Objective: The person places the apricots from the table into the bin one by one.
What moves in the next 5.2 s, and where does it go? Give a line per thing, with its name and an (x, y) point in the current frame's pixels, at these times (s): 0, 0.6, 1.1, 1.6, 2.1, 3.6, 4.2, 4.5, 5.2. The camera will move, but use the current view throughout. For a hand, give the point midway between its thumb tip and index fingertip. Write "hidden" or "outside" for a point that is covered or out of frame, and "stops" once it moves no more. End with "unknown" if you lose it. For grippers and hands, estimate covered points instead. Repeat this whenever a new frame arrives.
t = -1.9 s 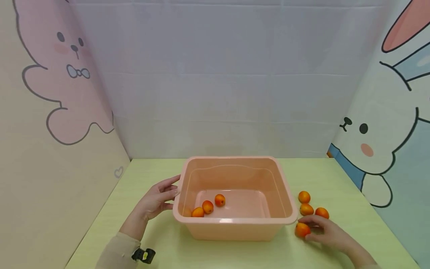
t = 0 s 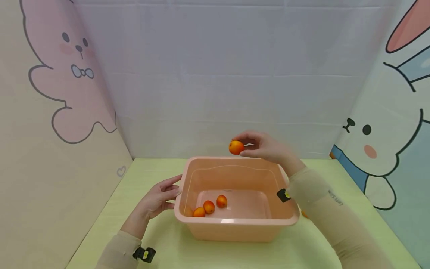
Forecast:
red-orange apricot: (236, 147) (216, 169) (222, 189) (229, 197) hidden hidden hidden hidden hidden
red-orange apricot: (324, 216) (324, 216) (324, 216) (324, 216) (324, 216) (324, 216) (324, 216) (324, 215) (322, 189)
right hand: (235, 148) (214, 171) (221, 189) (227, 198) (227, 182) (318, 200) (320, 210) (320, 213) (319, 188)

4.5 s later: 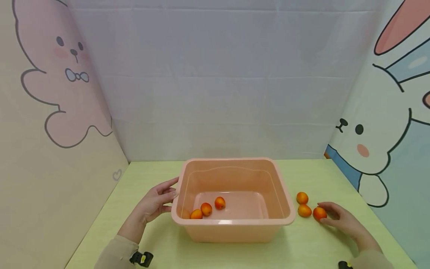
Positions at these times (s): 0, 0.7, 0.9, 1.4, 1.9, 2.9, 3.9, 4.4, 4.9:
red-orange apricot: (320, 214) (317, 188) (311, 174) (278, 143) (236, 144) (209, 179) (211, 195) stops
right hand: (316, 212) (314, 187) (309, 174) (278, 144) (234, 145) (208, 180) (212, 179) (238, 159) (280, 165)

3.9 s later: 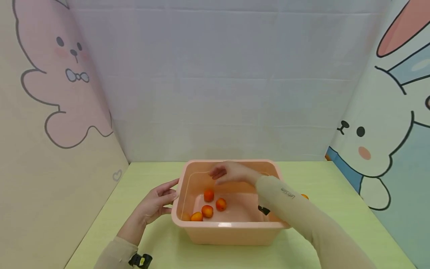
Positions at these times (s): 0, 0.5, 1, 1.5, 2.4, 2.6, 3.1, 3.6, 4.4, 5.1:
yellow-orange apricot: (305, 214) (305, 214) (305, 214) (305, 214) (307, 213) (307, 213) (310, 209) (309, 177) (263, 153) (224, 168)
right hand: (212, 180) (237, 161) (280, 167) (302, 190) (305, 209) (304, 210) (308, 207) (308, 177) (262, 152) (223, 167)

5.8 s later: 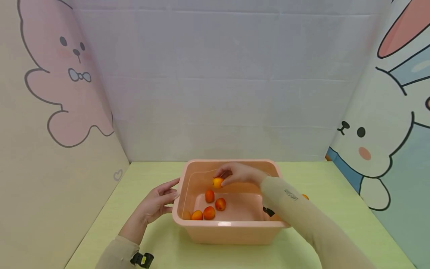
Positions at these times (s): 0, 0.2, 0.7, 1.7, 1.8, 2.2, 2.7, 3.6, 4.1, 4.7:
yellow-orange apricot: (218, 182) (216, 185) (207, 216) stops
yellow-orange apricot: (304, 199) (304, 199) (304, 199) (304, 199) (304, 199) (304, 199) (304, 199) (304, 198) (305, 171) (287, 143)
right hand: (217, 182) (215, 185) (210, 179) (291, 163) (295, 169) (302, 181) (302, 193) (301, 196) (304, 170) (285, 143)

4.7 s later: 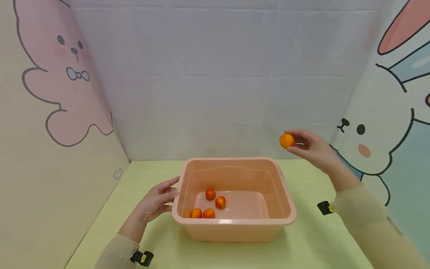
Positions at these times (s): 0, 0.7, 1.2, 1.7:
yellow-orange apricot: (287, 140) (235, 157) (231, 181) (229, 186)
right hand: (285, 141) (232, 158) (230, 183) (229, 187)

